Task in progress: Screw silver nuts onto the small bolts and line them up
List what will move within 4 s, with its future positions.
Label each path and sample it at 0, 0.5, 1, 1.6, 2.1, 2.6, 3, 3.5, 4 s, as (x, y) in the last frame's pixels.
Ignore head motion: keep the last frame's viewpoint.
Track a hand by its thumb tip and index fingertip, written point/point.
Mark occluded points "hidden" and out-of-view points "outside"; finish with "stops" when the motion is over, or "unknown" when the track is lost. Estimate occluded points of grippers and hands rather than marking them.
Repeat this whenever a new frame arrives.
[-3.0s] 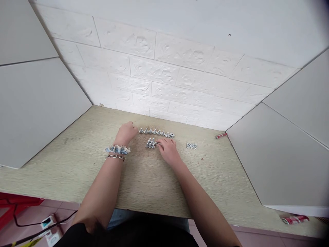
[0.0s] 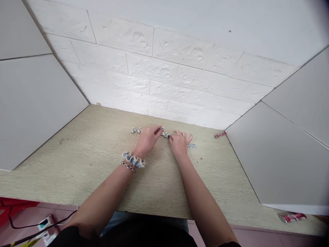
small silver bolt: (161, 128) (167, 136) (166, 135) (167, 134) (167, 133) (167, 133) (166, 135) stops
silver hex nut: hidden hidden hidden hidden (187, 145) (186, 143) (181, 145) (169, 136) (168, 136)
left hand: (164, 130)/(164, 129) (169, 138)/(166, 144) (168, 138)/(169, 141) (170, 134)/(172, 137) (169, 135)/(168, 138) (169, 135)/(168, 138) (168, 137)/(169, 138) (168, 140)/(171, 139) (167, 140)/(169, 143)
right hand: (171, 137)/(169, 139) (172, 134)/(170, 132) (170, 136)/(167, 133) (172, 137)/(167, 132) (191, 143)/(189, 143) (184, 146)/(181, 146) (179, 144)/(179, 145) (170, 139)/(167, 136) (169, 139)/(168, 139)

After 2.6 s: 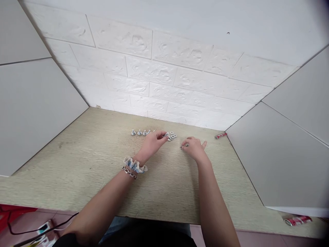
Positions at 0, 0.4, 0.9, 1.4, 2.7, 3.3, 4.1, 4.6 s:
silver hex nut: (187, 145) (181, 147) (169, 138) (168, 138) (164, 135) stops
left hand: (169, 137)/(169, 140) (169, 139)/(169, 140) (168, 142)/(172, 141) (167, 142)/(169, 145) (164, 136)/(162, 143) (166, 136)/(168, 137) stops
right hand: (185, 147)/(182, 148) (180, 146)/(180, 147) (171, 141)/(168, 137) (169, 141)/(168, 141) (176, 134)/(166, 136) (180, 133)/(173, 133) (179, 133)/(172, 131) (176, 133)/(169, 130)

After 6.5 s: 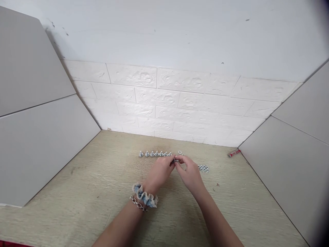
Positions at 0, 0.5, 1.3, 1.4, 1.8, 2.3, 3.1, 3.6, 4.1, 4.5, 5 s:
silver hex nut: (175, 161) hidden hidden hidden hidden hidden (178, 158) (180, 159) (181, 159) (180, 159) (178, 160)
left hand: (175, 163)/(180, 160) (176, 163)/(180, 158) (176, 163)/(179, 158) (177, 163)/(179, 158) (177, 163)/(179, 161) (177, 162)/(179, 167) (176, 155)/(179, 165) (181, 160)/(182, 158) (178, 155)/(179, 161) (178, 155)/(173, 168) (178, 156)/(176, 168)
right hand: (177, 163)/(174, 161) (176, 162)/(174, 164) (176, 161)/(175, 165) (177, 161)/(176, 166) (177, 161)/(175, 163) (177, 160)/(176, 165) (179, 160)/(177, 157) (182, 158)/(179, 160) (186, 156)/(184, 166) (178, 162)/(179, 168) (181, 158)/(181, 167)

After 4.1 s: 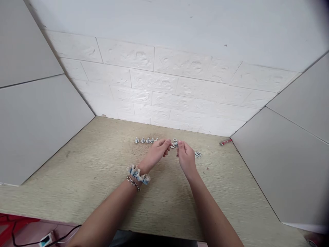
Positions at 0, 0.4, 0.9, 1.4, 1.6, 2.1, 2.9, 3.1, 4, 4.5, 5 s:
small silver bolt: (175, 144) (172, 145) (173, 145) (171, 146) (171, 146) (171, 145) (147, 136) (145, 138) (138, 145) (140, 144) (141, 144)
flat silver washer: (174, 145) (172, 145) (171, 145) (170, 146) (170, 146) (170, 144) hidden hidden (138, 146) (140, 145) (141, 145)
silver hex nut: (175, 144) (174, 145) (172, 145) (171, 146) (171, 146) (171, 145) hidden hidden (138, 145) (140, 144) (141, 144)
left hand: (172, 141)/(173, 147) (172, 141)/(167, 153) (172, 141)/(170, 153) (170, 140)/(167, 152) (169, 141)/(167, 151) (168, 141)/(168, 149) (150, 137)/(150, 137) (142, 142)/(141, 143) (137, 149)/(133, 138) (140, 148)/(139, 143) (142, 146)/(139, 144)
right hand: (179, 141)/(178, 151) (172, 147)/(173, 152) (175, 144)/(174, 151) (170, 148)/(168, 147) (171, 148)/(168, 148) (171, 147)/(169, 146) (174, 144)/(171, 144) (174, 145)/(171, 142) (170, 148)/(168, 142) (169, 150)/(166, 143) (177, 143)/(176, 138)

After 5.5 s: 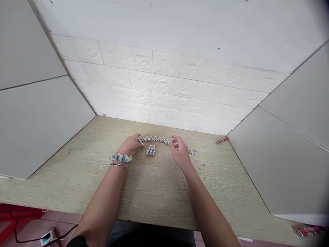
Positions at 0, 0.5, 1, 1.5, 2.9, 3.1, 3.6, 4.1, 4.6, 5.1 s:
flat silver washer: (141, 143) (141, 143) (142, 144) (142, 144) (145, 148) (144, 148) (145, 148) (145, 149) (145, 149) hidden
small silver bolt: (154, 153) (154, 153) (154, 153) (154, 153) (154, 153) (154, 153) (154, 153) (154, 153) (162, 147) (161, 140)
left hand: (143, 146)/(141, 137) (143, 147)/(143, 139) (143, 147)/(142, 141) (144, 148)/(144, 146) (144, 150)/(144, 147) (144, 151)/(143, 148) (144, 152)/(145, 149) (139, 152)/(141, 148) (156, 141)/(156, 138) (165, 142)/(160, 147)
right hand: (171, 143)/(170, 138) (168, 146)/(166, 141) (167, 147)/(165, 142) (165, 148)/(164, 145) (165, 149)/(161, 150) (165, 150)/(161, 151) (164, 151)/(161, 150) (155, 154)/(153, 152) (164, 146)/(163, 147) (175, 142)/(172, 139)

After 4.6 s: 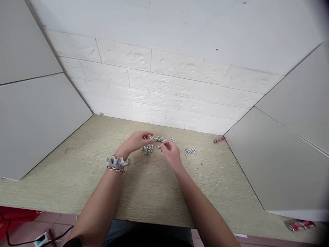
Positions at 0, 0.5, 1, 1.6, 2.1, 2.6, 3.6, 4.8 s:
small silver bolt: (160, 146) (160, 139) (160, 138) (164, 140) (165, 141) (166, 140) (163, 137) (165, 142)
flat silver washer: hidden (172, 143) (172, 143) (176, 144) (171, 138) (167, 140) (164, 137) (166, 142)
left hand: (155, 141)/(154, 137) (163, 142)/(158, 146) (163, 140)/(162, 142) (167, 141)/(165, 145) (168, 144)/(166, 147) (167, 144)/(164, 146) (164, 138)/(165, 139) (166, 144)/(168, 144)
right hand: (162, 145)/(161, 146) (173, 142)/(170, 138) (177, 145)/(175, 141) (178, 145)/(176, 148) (174, 139)/(170, 140) (170, 140)/(166, 138) (189, 144)/(187, 143) (169, 144)/(165, 141)

